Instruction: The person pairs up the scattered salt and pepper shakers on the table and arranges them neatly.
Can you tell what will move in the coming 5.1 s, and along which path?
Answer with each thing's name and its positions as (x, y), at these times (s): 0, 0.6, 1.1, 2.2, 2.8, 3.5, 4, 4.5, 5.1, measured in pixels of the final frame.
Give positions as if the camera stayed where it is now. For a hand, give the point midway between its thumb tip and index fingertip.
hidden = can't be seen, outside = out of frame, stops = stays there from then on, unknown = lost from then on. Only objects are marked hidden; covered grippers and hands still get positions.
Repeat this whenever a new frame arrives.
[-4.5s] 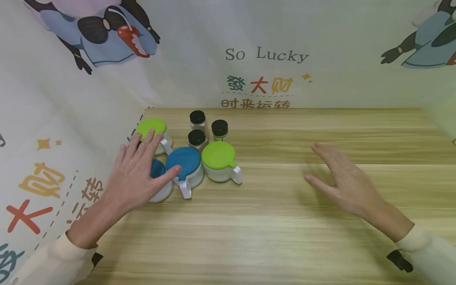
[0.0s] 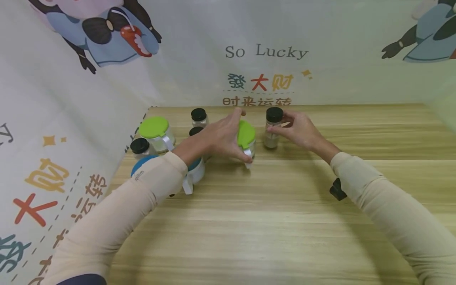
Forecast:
white seasoning jar with green lid: (241, 139) (256, 137) (263, 136) (281, 132) (287, 130) (283, 130) stops
labeled shaker with black cap: (273, 127) (287, 123) (299, 125) (307, 126) stops
left hand: (243, 137) (255, 137) (262, 136) (279, 132) (283, 132) (291, 114) (278, 98) (251, 90) (211, 116)
right hand: (261, 125) (274, 122) (286, 123) (293, 124) (295, 126) (303, 108) (297, 95) (257, 102) (211, 136)

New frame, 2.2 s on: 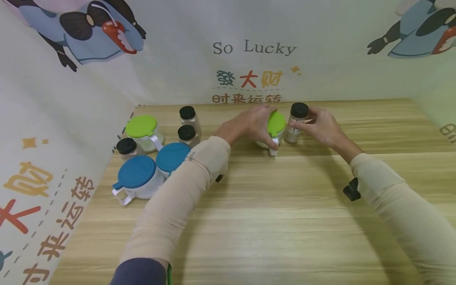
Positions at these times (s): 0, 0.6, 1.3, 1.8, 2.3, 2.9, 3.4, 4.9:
white seasoning jar with blue lid: (173, 161) (173, 161) (173, 161) (173, 161) (173, 161) (173, 161) (173, 161) (165, 165)
left hand: (269, 129) (273, 129) (280, 111) (267, 95) (240, 87) (200, 114) (177, 149) (178, 159)
right hand: (283, 121) (285, 123) (292, 105) (286, 92) (246, 99) (200, 134) (192, 134) (187, 142)

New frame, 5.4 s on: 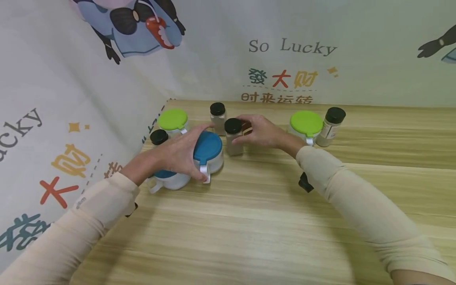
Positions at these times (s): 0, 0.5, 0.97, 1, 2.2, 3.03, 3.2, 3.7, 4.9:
white seasoning jar with blue lid: (207, 154) (216, 153) (227, 147) (228, 147) (276, 164) (348, 163) (358, 164) (381, 150) (397, 133)
glass shaker with black cap: (234, 136) (245, 135) (253, 133) (254, 133) (312, 162) (376, 157) (386, 154) (409, 143) (418, 133)
left hand: (208, 150) (214, 151) (225, 146) (226, 146) (267, 165) (330, 165) (341, 164) (361, 152) (377, 138)
right hand: (226, 135) (237, 133) (244, 132) (244, 132) (299, 157) (360, 154) (369, 152) (388, 139) (391, 130)

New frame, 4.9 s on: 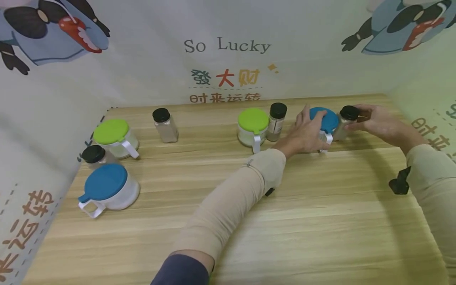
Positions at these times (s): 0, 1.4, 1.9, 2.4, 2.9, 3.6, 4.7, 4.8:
left hand: (317, 129) (324, 121) (312, 110) (271, 96) (227, 93) (125, 84) (128, 134) (126, 134)
right hand: (329, 120) (351, 93) (333, 81) (293, 81) (255, 93) (186, 99) (164, 120) (162, 121)

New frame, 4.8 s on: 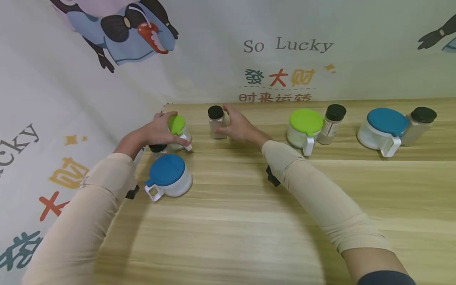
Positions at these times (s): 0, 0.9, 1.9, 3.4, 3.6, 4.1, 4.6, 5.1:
white seasoning jar with green lid: (175, 133) (176, 132) (192, 127) (223, 146) (227, 153) (253, 164) (282, 164) (298, 167)
glass shaker with black cap: (217, 122) (218, 123) (223, 119) (259, 141) (268, 148) (286, 158) (310, 160) (324, 162)
left hand: (181, 128) (182, 129) (197, 125) (226, 146) (229, 153) (252, 165) (276, 167) (291, 169)
right hand: (213, 118) (209, 121) (214, 118) (250, 140) (256, 145) (276, 157) (297, 158) (308, 159)

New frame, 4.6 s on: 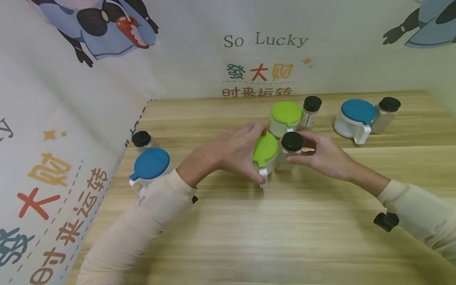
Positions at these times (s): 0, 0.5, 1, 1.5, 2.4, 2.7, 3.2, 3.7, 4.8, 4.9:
white seasoning jar with green lid: (262, 154) (277, 157) (311, 159) (354, 166) (379, 155) (382, 155) (377, 154) stops
glass shaker with black cap: (289, 150) (302, 152) (337, 156) (384, 162) (410, 149) stops
left hand: (258, 158) (271, 160) (303, 162) (344, 167) (369, 155) (372, 156) (370, 149) (342, 130) (218, 103) (205, 108)
right hand: (277, 149) (288, 150) (322, 151) (363, 159) (384, 148) (388, 146) (406, 124) (381, 103) (274, 102) (264, 106)

